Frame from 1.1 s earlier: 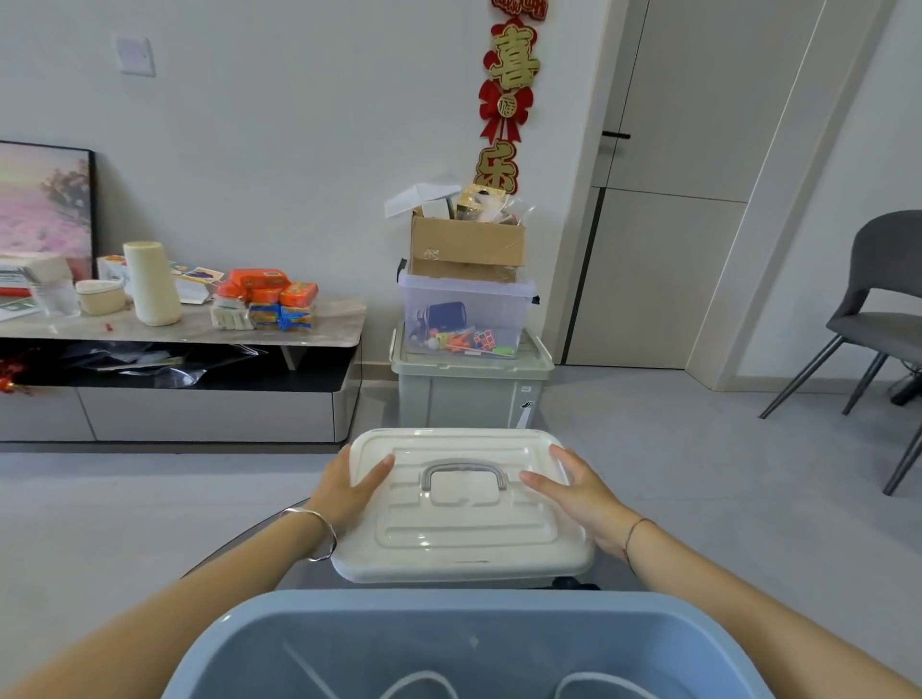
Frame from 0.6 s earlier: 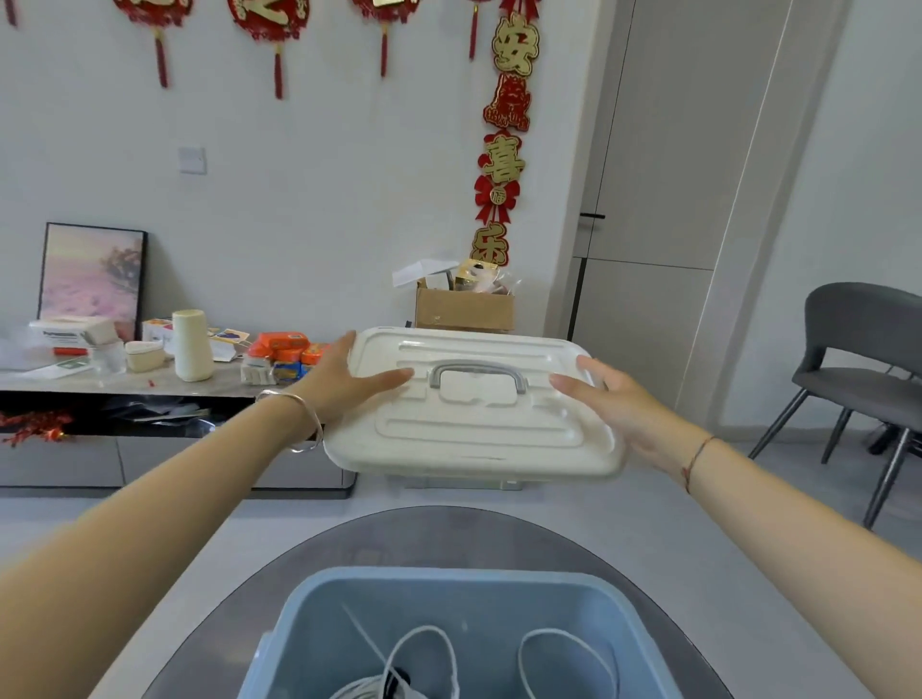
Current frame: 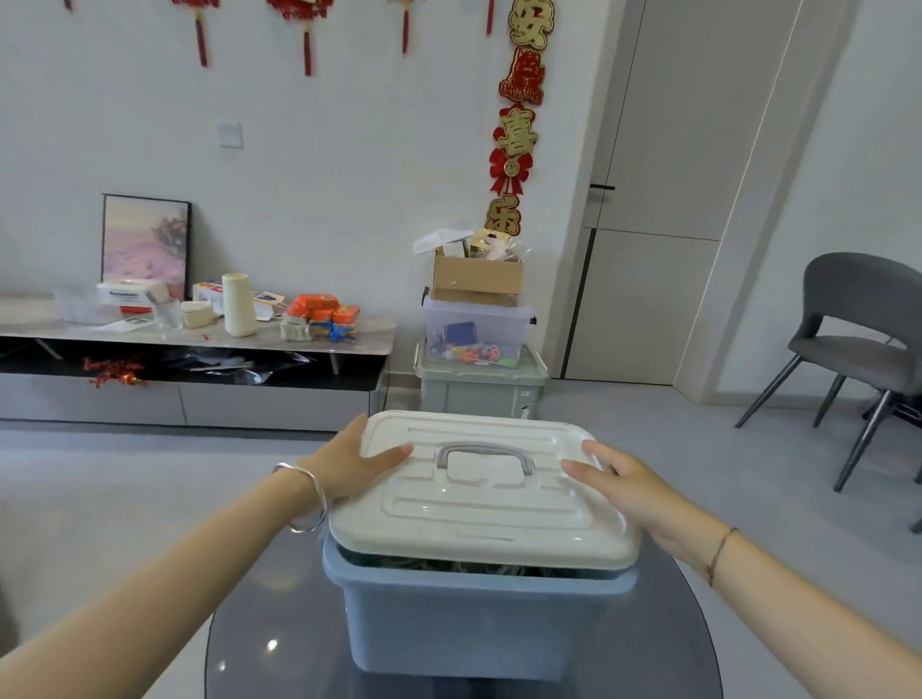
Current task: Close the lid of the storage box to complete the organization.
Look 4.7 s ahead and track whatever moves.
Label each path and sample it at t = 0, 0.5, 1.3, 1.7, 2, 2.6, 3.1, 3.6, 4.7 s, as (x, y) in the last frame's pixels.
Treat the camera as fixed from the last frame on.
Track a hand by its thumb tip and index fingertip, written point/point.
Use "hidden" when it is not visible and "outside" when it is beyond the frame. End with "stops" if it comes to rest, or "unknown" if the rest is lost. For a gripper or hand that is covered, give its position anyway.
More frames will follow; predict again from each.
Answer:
white storage box lid with gray handle: (484, 484) (480, 511) (469, 510) (469, 509) (468, 510) (483, 514) (485, 514) (487, 515) (465, 436)
blue plastic storage box: (473, 602) (473, 602) (473, 602) (473, 602) (473, 602) (473, 602) (473, 602) (473, 602) (469, 515)
left hand: (411, 445)/(390, 428) (403, 469)/(363, 447) (563, 507)/(542, 466) (564, 505)/(541, 464) (564, 505)/(541, 464) (406, 479)/(385, 450) (376, 506)/(354, 526) (350, 500)/(354, 511) (463, 484)/(450, 428)
right hand: (561, 457)/(576, 434) (551, 498)/(576, 464) (596, 520)/(580, 533) (605, 518)/(593, 507) (613, 514)/(608, 525) (455, 506)/(455, 466) (419, 516)/(427, 473) (420, 516)/(428, 474) (508, 474)/(513, 450)

